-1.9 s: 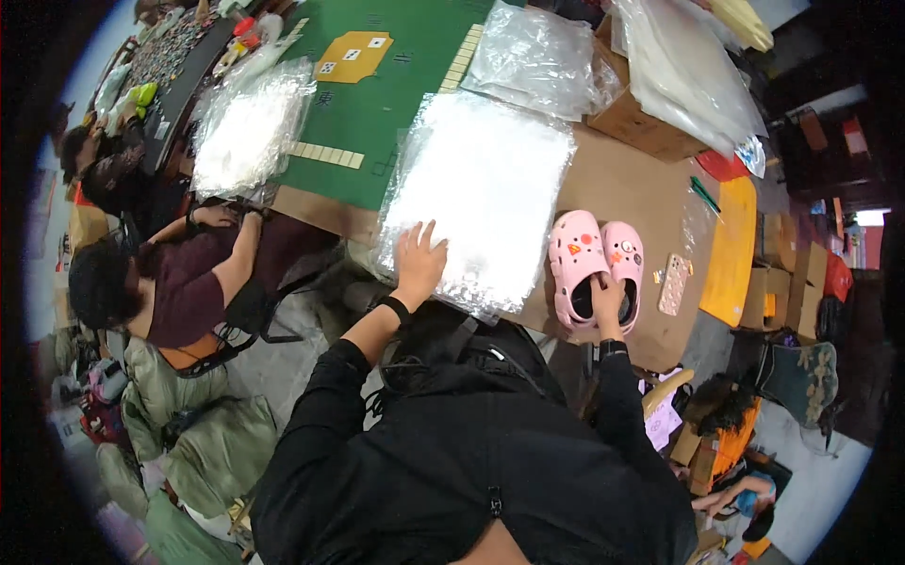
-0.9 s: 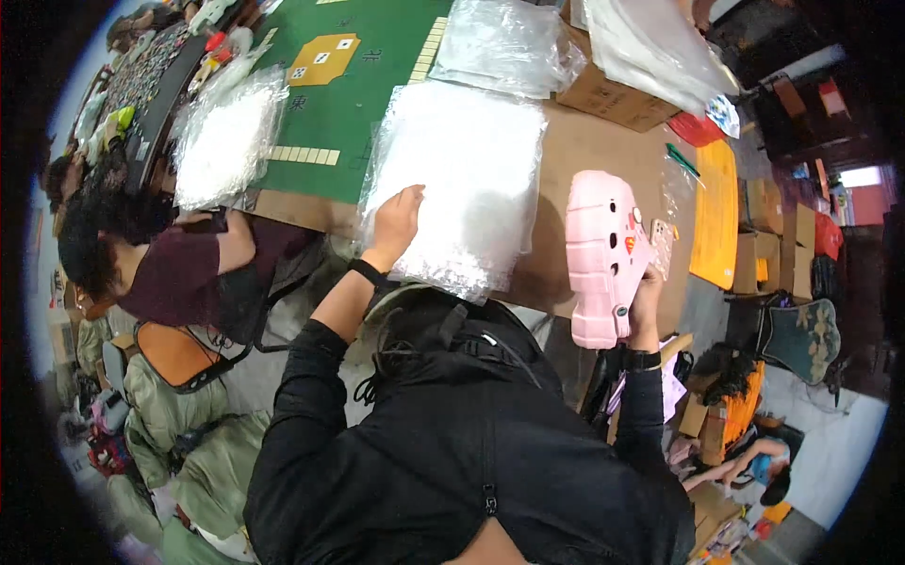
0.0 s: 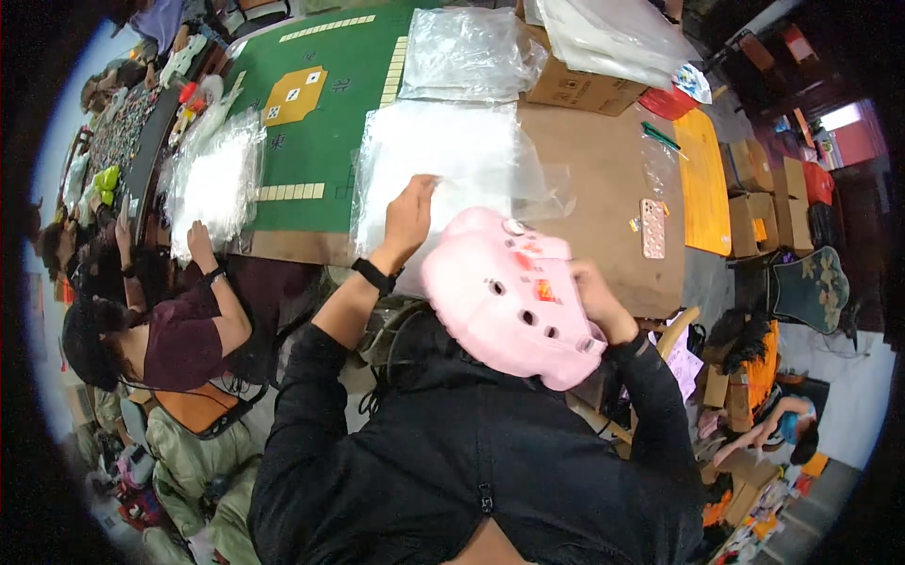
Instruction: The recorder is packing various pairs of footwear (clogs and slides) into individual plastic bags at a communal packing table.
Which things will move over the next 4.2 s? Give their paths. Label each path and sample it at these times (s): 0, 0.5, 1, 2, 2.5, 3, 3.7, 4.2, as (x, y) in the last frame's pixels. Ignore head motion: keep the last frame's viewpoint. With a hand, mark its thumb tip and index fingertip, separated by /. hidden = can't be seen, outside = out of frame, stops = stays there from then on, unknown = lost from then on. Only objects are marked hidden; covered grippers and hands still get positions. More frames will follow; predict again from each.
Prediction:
pair of pink clogs: (509, 297) (502, 263) (487, 209) (472, 204) (477, 179) (465, 174) (439, 199) (443, 190)
single clear plastic bag: (464, 191) (440, 212) (434, 173) (459, 205) (472, 197) (463, 195) (444, 208) (440, 202)
left hand: (428, 186)/(431, 182) (443, 216)/(451, 208) (479, 257)/(502, 249) (525, 309)/(550, 297) (453, 220)/(443, 198) (439, 262)/(444, 267) (417, 255)/(426, 256) (434, 237)/(444, 230)
right hand: (545, 289)/(536, 277) (526, 253)/(518, 250) (499, 227)/(499, 227) (491, 231)/(492, 218) (487, 197)/(491, 187) (467, 177)/(467, 159) (522, 236)/(531, 204) (449, 249)/(462, 186)

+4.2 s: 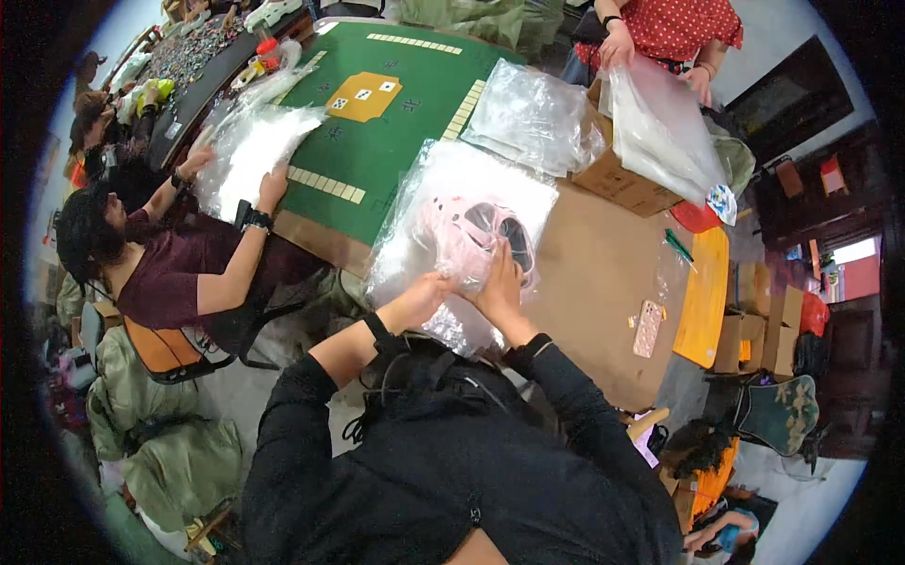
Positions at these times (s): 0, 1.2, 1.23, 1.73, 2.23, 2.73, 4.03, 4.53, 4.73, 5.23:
pair of pink clogs: (478, 240) (451, 56) (447, 54) (434, 59) (437, 62) (437, 62) (437, 62) hidden hidden hidden
single clear plastic bag: (471, 250) (442, 41) (438, 41) (424, 48) (429, 56) (429, 56) (429, 56) hidden hidden hidden
stack of clear plastic bags with red seal strips: (254, 155) (254, 155) (254, 155) (254, 155) (416, 172) (393, 193) (403, 178) (406, 180) (418, 168) (484, 222)
left hand: (453, 279)/(463, 276) (438, 268)/(434, 258) (440, 269)/(436, 259) (433, 288)/(430, 278) (434, 293)/(436, 277) (440, 297)/(445, 278) (348, 167)/(335, 162) (360, 182)/(356, 168) (369, 167)/(369, 149) (395, 277)/(409, 283)
right hand: (462, 295)/(494, 242) (486, 91)/(477, 68) (484, 85)/(476, 62) (473, 104)/(475, 86) (539, 213)/(536, 221) (466, 230)/(496, 240) (436, 222)/(465, 240) (424, 219)/(440, 199) (443, 207)/(461, 185) (493, 304)/(492, 288)

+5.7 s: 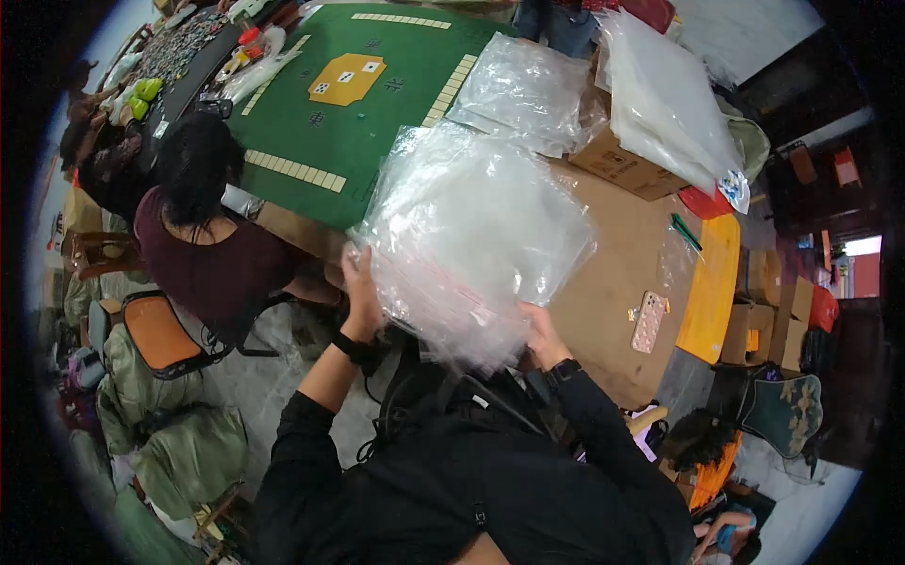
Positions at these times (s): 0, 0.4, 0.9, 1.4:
stack of clear plastic bags with red seal strips: (474, 247) (502, 290) (466, 225) (493, 230)
left hand: (369, 246)/(373, 239) (448, 277)/(433, 251) (361, 345)/(368, 342) (377, 358)/(360, 333)
right hand: (513, 317)/(503, 305) (563, 311)/(552, 310) (522, 253)/(519, 252) (553, 268)/(549, 271)

